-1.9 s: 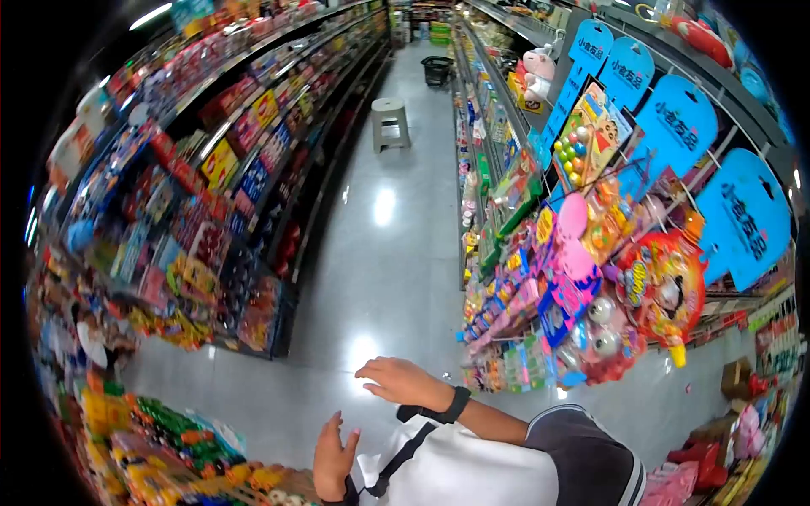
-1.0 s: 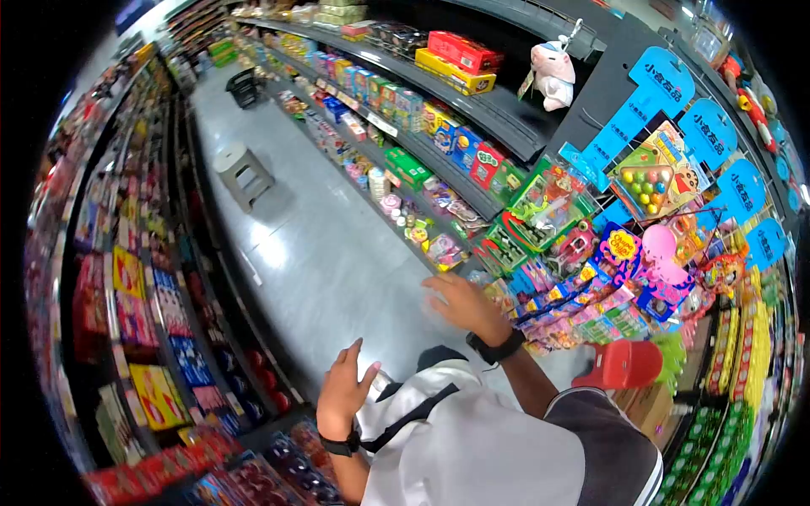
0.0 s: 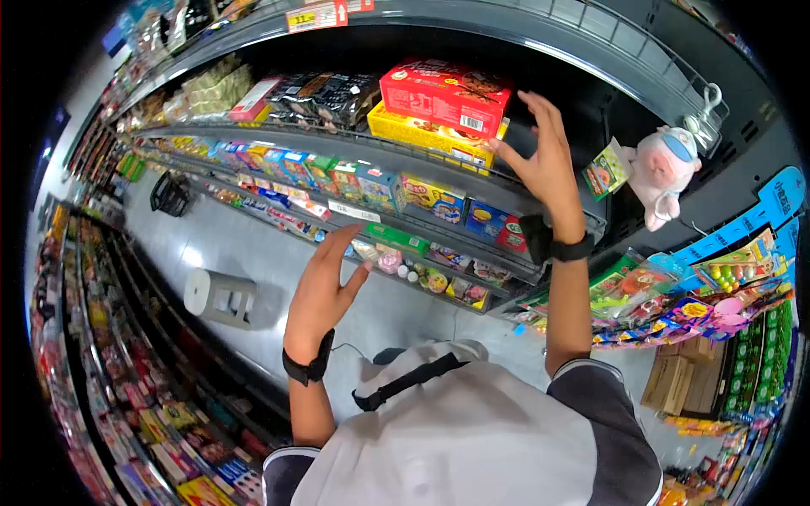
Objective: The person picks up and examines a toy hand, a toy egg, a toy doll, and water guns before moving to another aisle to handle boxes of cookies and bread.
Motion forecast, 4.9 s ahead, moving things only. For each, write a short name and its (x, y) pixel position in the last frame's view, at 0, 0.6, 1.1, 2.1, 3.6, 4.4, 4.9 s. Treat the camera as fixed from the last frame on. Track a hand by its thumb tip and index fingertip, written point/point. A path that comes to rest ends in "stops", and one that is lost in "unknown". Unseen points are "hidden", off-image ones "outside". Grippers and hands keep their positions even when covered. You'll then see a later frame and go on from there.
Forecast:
red Ameria cookie box: (445, 96) (466, 87) (543, 127) (546, 154) stops
left hand: (367, 265)/(359, 227) (375, 159)/(384, 133) (430, 136)/(443, 112) (427, 134)/(444, 115) (248, 290)/(249, 278) (214, 244)/(216, 231) (186, 208)/(187, 199)
right hand: (494, 143)/(525, 94) (481, 110)/(523, 67) (546, 150)/(600, 134) (572, 198)/(589, 150) (366, 212)/(367, 198) (255, 176)/(255, 166) (210, 166)/(207, 158)

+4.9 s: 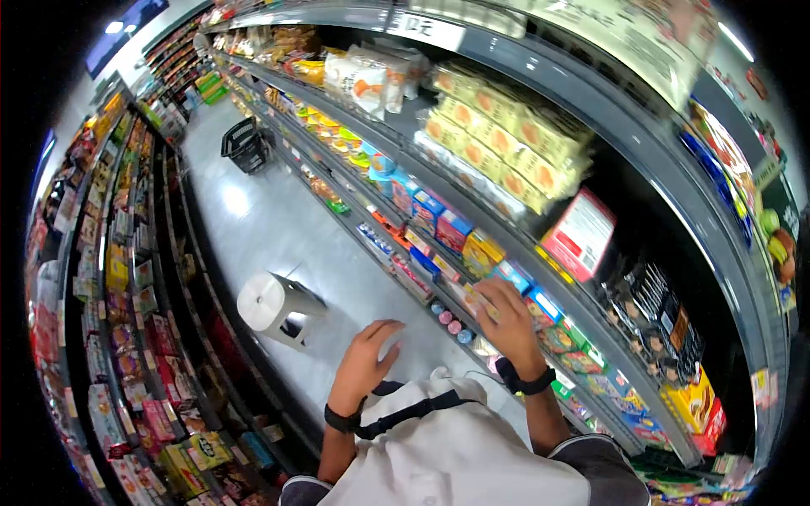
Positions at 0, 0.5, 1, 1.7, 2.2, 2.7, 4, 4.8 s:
left hand: (399, 345)/(403, 327) (294, 267)/(297, 248) (260, 188)/(265, 171) (264, 101)/(268, 89) (285, 70)/(290, 58) (261, 75)/(265, 69) (217, 105)/(220, 98) (203, 106)/(206, 101)
right hand: (479, 307)/(478, 289) (324, 233)/(320, 214) (294, 145)/(297, 131) (274, 97)/(277, 85) (291, 72)/(293, 61) (269, 82)/(272, 75) (225, 93)/(229, 87) (214, 89)/(217, 84)

